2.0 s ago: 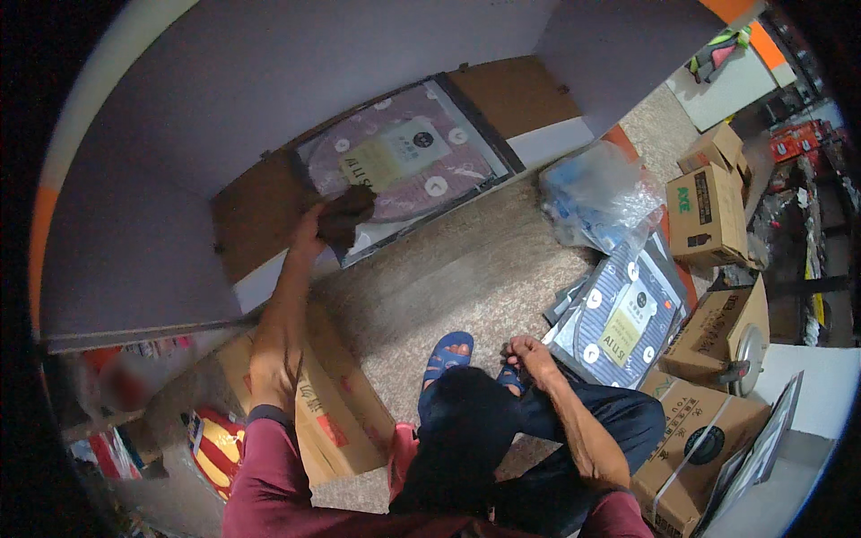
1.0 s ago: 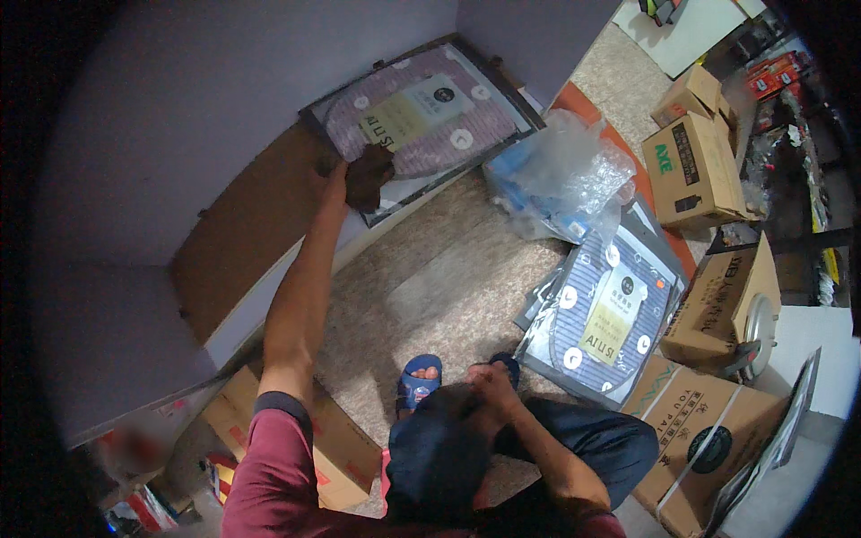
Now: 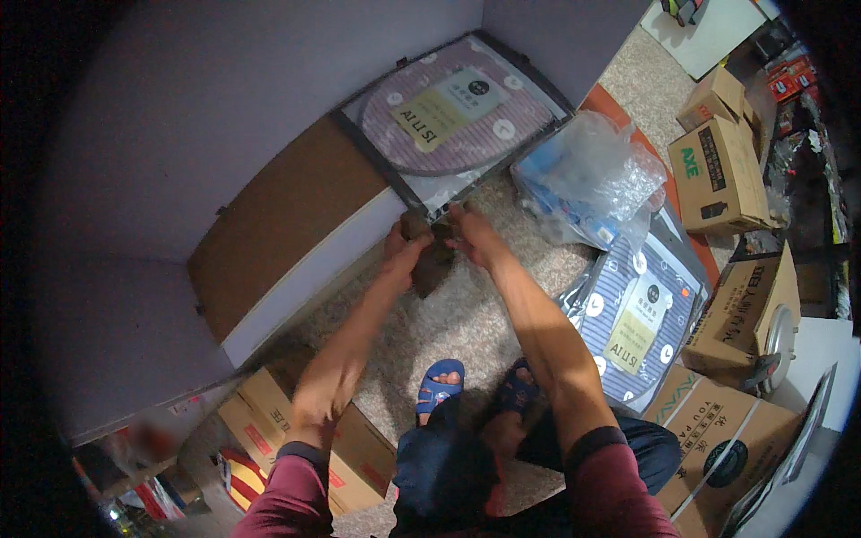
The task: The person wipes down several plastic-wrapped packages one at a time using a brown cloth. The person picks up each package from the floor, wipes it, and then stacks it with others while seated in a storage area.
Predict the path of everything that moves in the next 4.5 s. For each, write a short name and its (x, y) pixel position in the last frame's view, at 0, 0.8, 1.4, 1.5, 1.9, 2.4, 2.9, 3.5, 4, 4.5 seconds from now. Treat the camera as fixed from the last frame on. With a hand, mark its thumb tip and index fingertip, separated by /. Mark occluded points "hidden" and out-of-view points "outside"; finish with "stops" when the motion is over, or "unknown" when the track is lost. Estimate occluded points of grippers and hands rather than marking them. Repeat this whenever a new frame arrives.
brown cloth: (429, 256) (408, 349) (312, 364) (317, 365) (352, 347) (473, 385) (261, 397) (161, 510) (203, 534) outside
pink seat pad in plastic wrap: (449, 112) (428, 114) stops
blue striped seat pad in plastic wrap: (638, 317) (638, 317) (609, 321) (612, 321) (622, 316) (620, 313) (557, 333) (177, 483) (172, 463) (178, 470)
left hand: (418, 230)/(402, 213) (387, 325)/(370, 305) (327, 387)/(315, 367) (326, 387)/(314, 367) (356, 374)/(346, 344) (466, 390)/(472, 319) (258, 379)/(237, 292) (154, 500)/(143, 476) (190, 518)/(183, 508) outside/(203, 526)
right hand: (444, 203)/(446, 198) (577, 344)/(571, 340) (629, 383)/(643, 399) (629, 379)/(646, 394) (646, 362)/(642, 363) (631, 343)/(635, 324) (438, 492)/(437, 420) (243, 417)/(247, 403) (249, 460)/(264, 436) (263, 453)/(286, 438)

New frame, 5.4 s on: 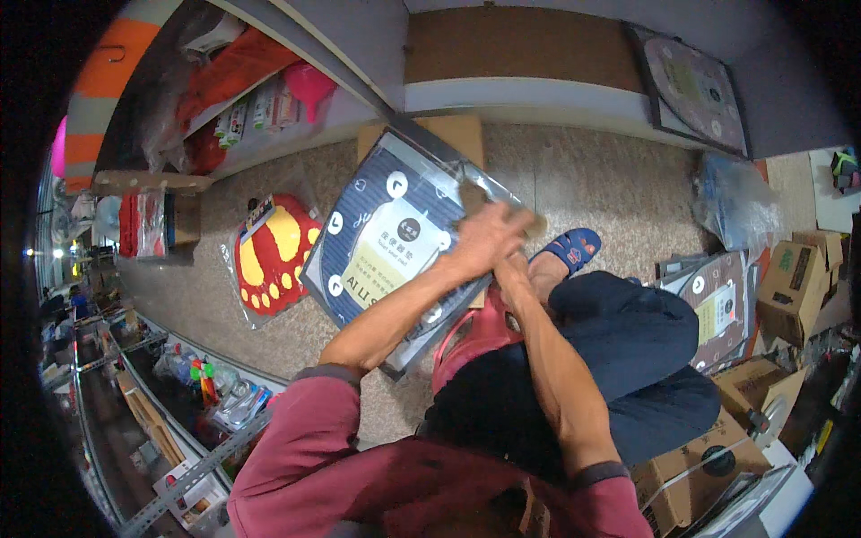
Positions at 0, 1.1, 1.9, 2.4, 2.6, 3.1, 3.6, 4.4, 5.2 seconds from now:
brown cloth: (487, 206) (341, 188) (455, 251) (303, 227) (368, 212) (452, 206) (354, 276) (321, 183) (371, 291)
blue striped seat pad in plastic wrap: (401, 243) (408, 254) (429, 232) (447, 222) (444, 223) (439, 212) (445, 218) (458, 206) (502, 188)
left hand: (474, 227)/(474, 200) (370, 230)/(359, 208) (409, 265)/(400, 240) (343, 247)/(329, 230) (386, 231)/(375, 209) (438, 248)/(432, 223) (366, 285)/(358, 264) (334, 190)/(323, 178) (347, 284)/(358, 273)
right hand: (487, 250)/(494, 245) (495, 238)/(504, 235) (538, 227)/(548, 224) (558, 224)/(567, 225) (545, 227)/(555, 227) (551, 221)/(559, 223) (555, 223)/(561, 225) (568, 219)/(574, 225) (573, 195)/(567, 200)

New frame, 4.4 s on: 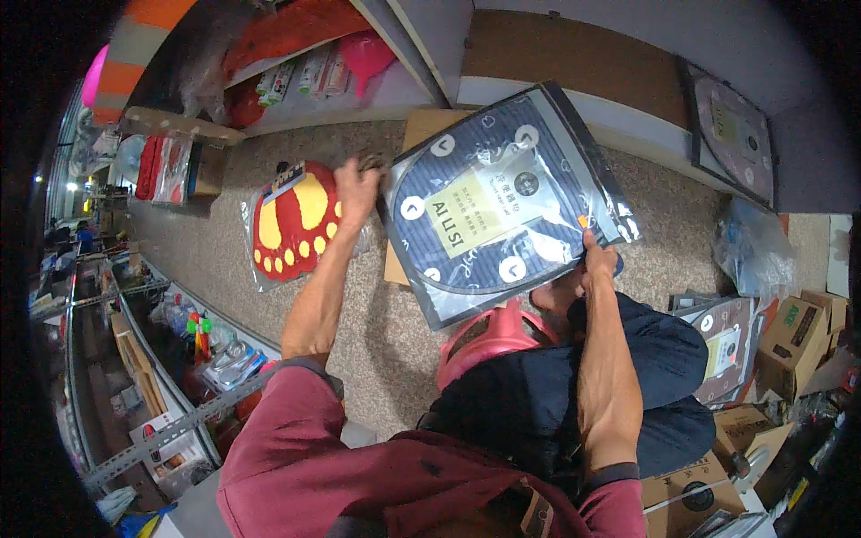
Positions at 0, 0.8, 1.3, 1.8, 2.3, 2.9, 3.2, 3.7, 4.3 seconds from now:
brown cloth: (369, 164) (403, 268) (402, 251) (480, 143) (628, 157) (623, 207) (633, 180) (512, 279) (538, 306)
blue striped seat pad in plastic wrap: (492, 202) (502, 190) (524, 185) (618, 117) (696, 117) (703, 110) (699, 94) stops
brown striped seat pad in plastic wrap: (720, 350) (720, 350) (720, 350) (720, 350) (720, 350) (720, 350) (720, 350) (696, 360) (699, 357)
left hand: (380, 173)/(371, 160) (383, 260)/(394, 251) (385, 229)/(400, 221) (481, 115)/(492, 104) (624, 143)/(615, 125) (641, 180)/(634, 157) (651, 180)/(647, 155) (518, 274)/(513, 249) (549, 301)/(543, 272)
right hand: (590, 230)/(595, 235) (597, 210)/(592, 213) (662, 204)/(649, 197) (733, 249)/(734, 236) (640, 344)/(642, 330) (637, 354)/(636, 346) (645, 364)/(641, 359) (654, 412)/(646, 421) (663, 415)/(657, 409)

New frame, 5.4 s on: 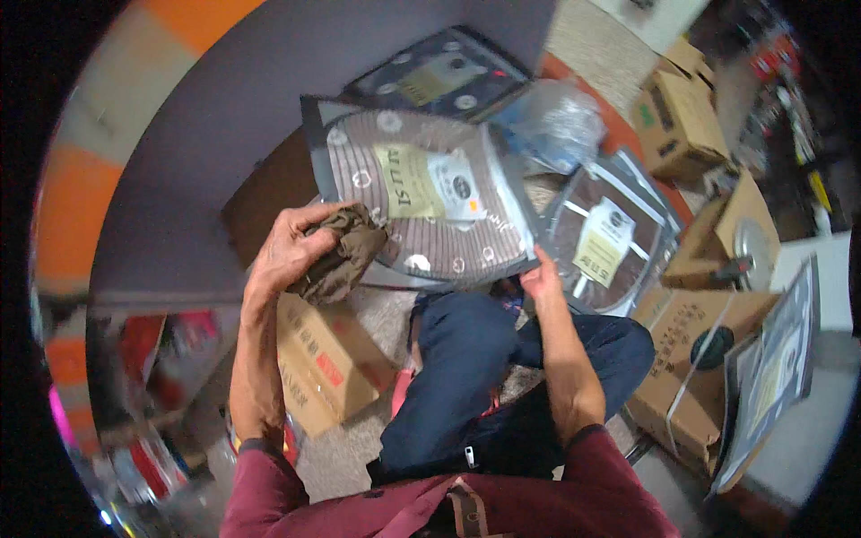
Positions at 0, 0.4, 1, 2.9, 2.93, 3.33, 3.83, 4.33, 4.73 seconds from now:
brown cloth: (342, 252) (234, 429) (294, 391) (257, 240) (257, 245) (228, 306) (211, 349) (286, 293) (239, 264)
brown striped seat pad in plastic wrap: (424, 192) (252, 359) (257, 381) (248, 356) (245, 353) (244, 347) (247, 353) (236, 353) (238, 343)
left hand: (327, 242)/(350, 218) (225, 424)/(226, 405) (290, 401)/(277, 380) (270, 265)/(268, 245) (262, 263)/(259, 245) (233, 332)/(221, 318) (219, 356)/(209, 342) (284, 311)/(276, 288) (230, 259)/(225, 251)
right hand: (533, 246)/(527, 243) (361, 311)/(361, 298) (337, 375)/(334, 376) (328, 355)/(342, 350) (325, 357)/(339, 352) (329, 336)/(341, 334) (331, 350)/(341, 349) (333, 352)/(341, 356) (326, 345)/(336, 350)

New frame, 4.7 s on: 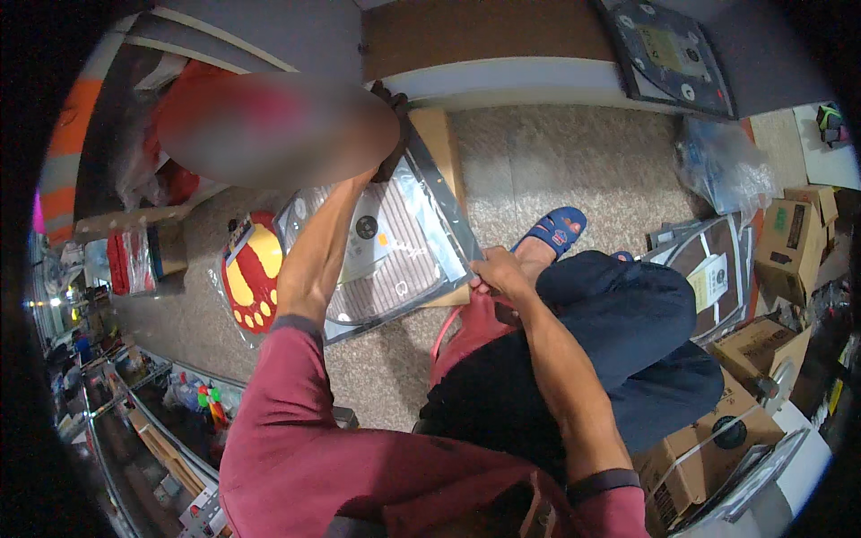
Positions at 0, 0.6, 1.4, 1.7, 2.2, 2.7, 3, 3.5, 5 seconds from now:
brown cloth: (393, 128) (433, 196) (435, 264) (427, 203) (424, 317) (399, 270) (284, 267) (437, 216) (373, 286)
brown striped seat pad in plastic wrap: (373, 235) (365, 252) (358, 266) (363, 225) (379, 194) (372, 205) (401, 192) (426, 210) (427, 207)
left hand: (382, 118)/(377, 106) (440, 242)/(445, 206) (421, 305)/(438, 290) (431, 238)/(446, 218) (419, 346)/(430, 330) (404, 306)/(403, 276) (287, 278)/(278, 264) (438, 263)/(434, 234) (372, 326)/(374, 292)
right hand: (473, 266)/(476, 271) (485, 216)/(465, 244) (444, 224)/(458, 228) (441, 170)/(448, 168) (486, 148)/(496, 152) (478, 234)/(489, 226) (512, 215)/(517, 210) (541, 234)/(546, 232) (545, 205)/(550, 206)

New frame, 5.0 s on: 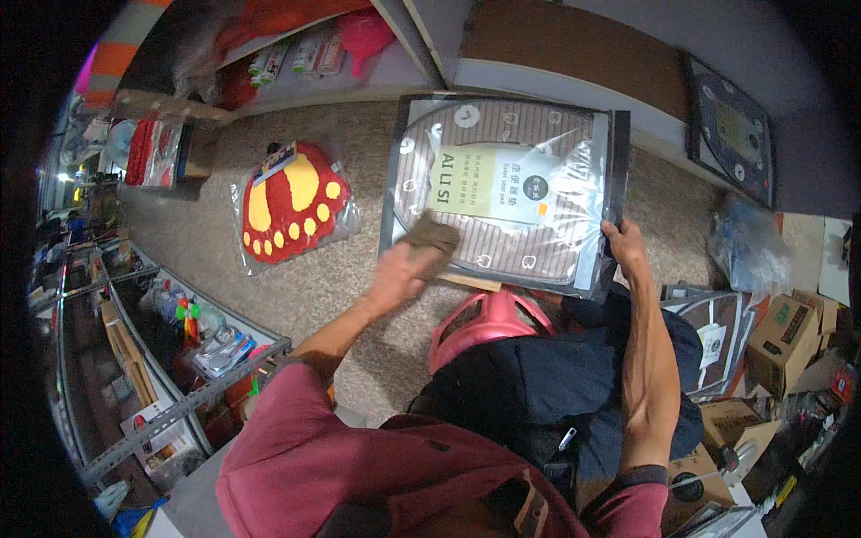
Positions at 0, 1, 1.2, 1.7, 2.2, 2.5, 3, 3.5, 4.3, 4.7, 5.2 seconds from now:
brown cloth: (430, 242) (404, 215) (402, 224) (413, 235) (416, 246) (440, 262) (434, 257) (457, 266) (555, 209) (727, 152) (732, 160)
brown striped seat pad in plastic wrap: (500, 190) (529, 187) (534, 186) (547, 187) (555, 188) (563, 185) (568, 180) (605, 176) (711, 204) (785, 159) (770, 168)
left hand: (415, 278)/(431, 248) (411, 232)/(397, 222) (408, 216)/(402, 216) (429, 213)/(424, 214) (421, 222)/(414, 221) (439, 235)/(445, 235) (434, 229)/(444, 231) (450, 235)/(465, 240) (567, 187)/(569, 182) (736, 139)/(732, 139) (739, 145)/(738, 149)
right hand: (603, 225)/(605, 228) (627, 235)/(629, 234) (620, 256)/(623, 252) (636, 247)/(639, 242) (663, 222)/(666, 216) (678, 224)/(681, 224) (692, 217)/(680, 205) (754, 216)/(730, 185) (797, 249)/(789, 232) (852, 280)/(851, 279) (722, 394)/(718, 393)

